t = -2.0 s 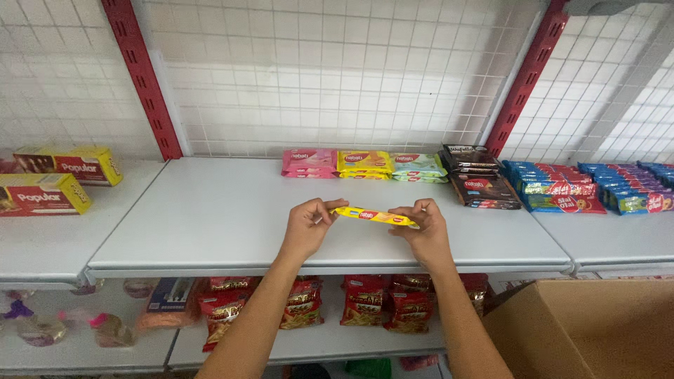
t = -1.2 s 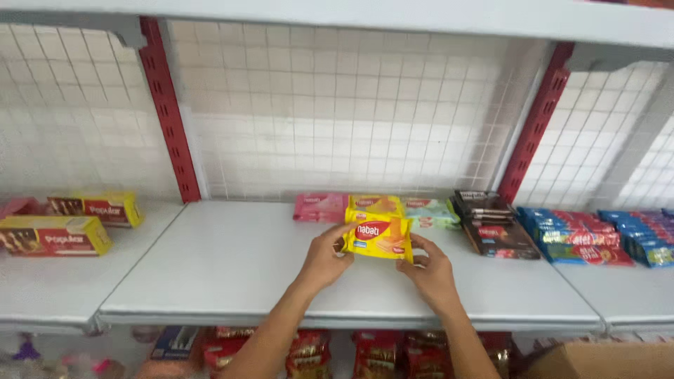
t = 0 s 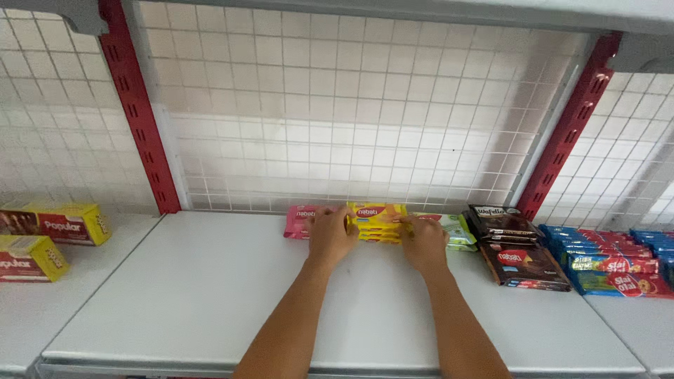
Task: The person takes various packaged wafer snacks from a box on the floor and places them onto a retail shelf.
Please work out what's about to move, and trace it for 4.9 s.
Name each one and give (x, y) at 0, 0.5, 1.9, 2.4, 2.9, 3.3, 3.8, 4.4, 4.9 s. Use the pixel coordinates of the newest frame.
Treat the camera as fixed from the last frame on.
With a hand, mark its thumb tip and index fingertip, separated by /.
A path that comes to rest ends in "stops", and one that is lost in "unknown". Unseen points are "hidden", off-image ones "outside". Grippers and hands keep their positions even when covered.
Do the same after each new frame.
green Nabati wafer pack: hidden hidden outside outside outside outside outside (416, 318) (417, 303)
left hand: (357, 228)/(352, 219) (341, 218)/(341, 208) outside outside outside outside outside (360, 312)/(361, 296) (369, 297)/(370, 285)
right hand: (402, 228)/(403, 219) (368, 247)/(358, 241) outside outside outside outside outside (463, 321)/(454, 309) (463, 305)/(457, 299)

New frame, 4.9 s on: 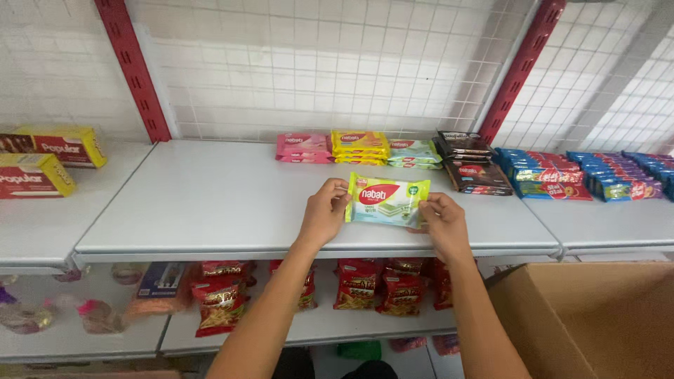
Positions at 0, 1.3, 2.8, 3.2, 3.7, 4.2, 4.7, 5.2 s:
green Nabati wafer pack: (386, 201) (386, 201) (386, 201) (402, 180) (417, 136) (409, 140) (406, 145) (405, 144)
left hand: (348, 196)/(349, 188) (348, 199)/(350, 198) (369, 234)/(366, 194) (386, 201)/(385, 167) (398, 157)/(401, 130) (403, 166)/(400, 141) (406, 165)/(400, 145) (360, 184)/(366, 171)
right hand: (422, 202)/(418, 198) (421, 205)/(414, 212) (412, 218)/(421, 201) (411, 207)/(424, 183) (432, 152)/(438, 138) (425, 156)/(428, 144) (429, 156)/(423, 146) (374, 205)/(365, 200)

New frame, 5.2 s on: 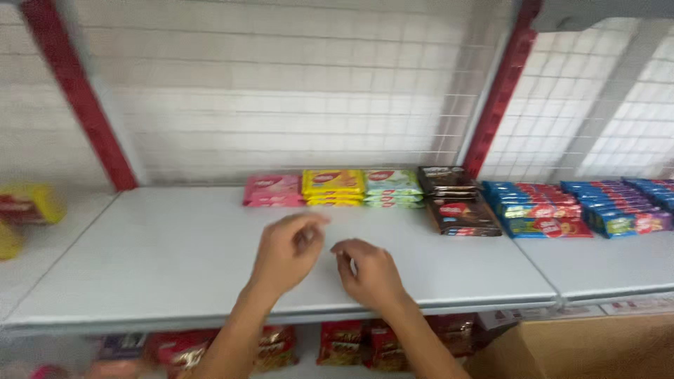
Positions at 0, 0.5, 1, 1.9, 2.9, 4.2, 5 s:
pink Nabati wafer pack: hidden outside outside outside outside (320, 259) (321, 262)
left hand: (320, 238)/(326, 224) outside outside outside outside (268, 266)/(277, 252) (272, 263)/(279, 267)
right hand: (341, 257)/(332, 252) outside outside outside outside (361, 267)/(360, 247) (361, 267)/(353, 273)

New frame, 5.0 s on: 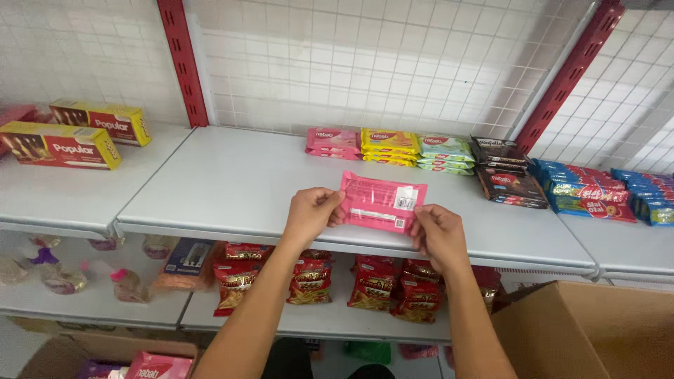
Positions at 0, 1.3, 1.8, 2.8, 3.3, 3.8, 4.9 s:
pink Nabati wafer pack: (381, 203) (372, 203) (366, 189) (336, 125) (335, 135) stops
left hand: (342, 195)/(346, 201) (336, 202)/(329, 210) (337, 202)/(327, 194) (308, 131)/(307, 112) (313, 139)/(315, 128) (300, 124)/(305, 109) outside
right hand: (418, 211)/(410, 215) (395, 216)/(419, 210) (389, 208)/(402, 192) (357, 148)/(356, 137) (359, 147)/(355, 142) (335, 147)/(328, 144) (151, 362)/(143, 360)

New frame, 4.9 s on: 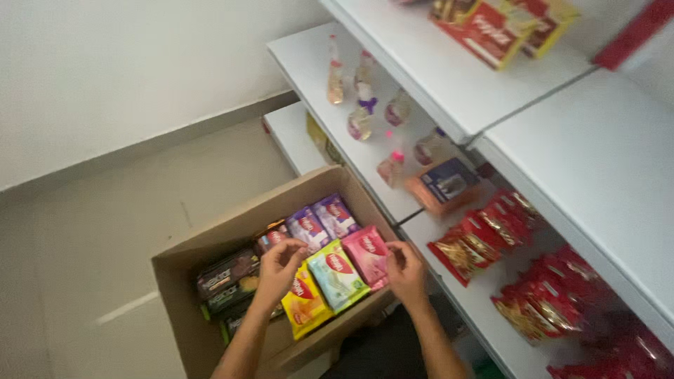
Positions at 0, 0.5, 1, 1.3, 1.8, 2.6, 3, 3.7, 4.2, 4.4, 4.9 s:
green Nabati wafer pack: (338, 275) (338, 275) (336, 273) (330, 267) (348, 237) outside outside outside outside outside outside
left hand: (304, 250)/(306, 248) (313, 248)/(316, 245) (320, 244)/(323, 247) (315, 239)/(321, 243) (318, 208)/(317, 213) (637, 246)/(644, 244) outside outside outside outside outside
right hand: (390, 254)/(386, 247) (384, 252)/(379, 245) (382, 253)/(379, 247) (383, 254)/(379, 247) (385, 241)/(384, 230) outside outside outside outside outside outside

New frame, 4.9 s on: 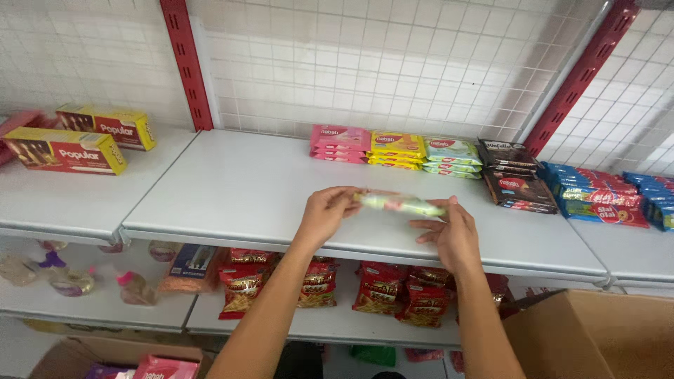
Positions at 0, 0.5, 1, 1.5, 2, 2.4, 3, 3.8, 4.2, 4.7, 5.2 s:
green Nabati wafer pack: (400, 204) (402, 200) (435, 181) (469, 129) (459, 140) (459, 138) (448, 141) hidden hidden hidden hidden
pink Nabati wafer pack: (165, 370) (165, 370) (165, 370) (165, 370) (165, 370) (165, 370) (165, 370) (165, 370) outside outside (99, 355)
left hand: (354, 193)/(363, 190) (365, 221)/(373, 184) (394, 195)/(392, 167) (437, 143)/(440, 113) (429, 151)/(438, 131) (431, 146)/(439, 130) (280, 256)/(288, 248) outside outside (101, 372)/outside (31, 378)/outside
right hand: (451, 199)/(427, 206) (421, 215)/(443, 196) (444, 210)/(479, 185) (480, 160)/(484, 143) (472, 160)/(470, 157) (479, 166)/(472, 151) (309, 275)/(301, 278) (181, 349)/(181, 347) (180, 350)/(181, 347) (173, 351)/(175, 349) (151, 341)/(152, 326)

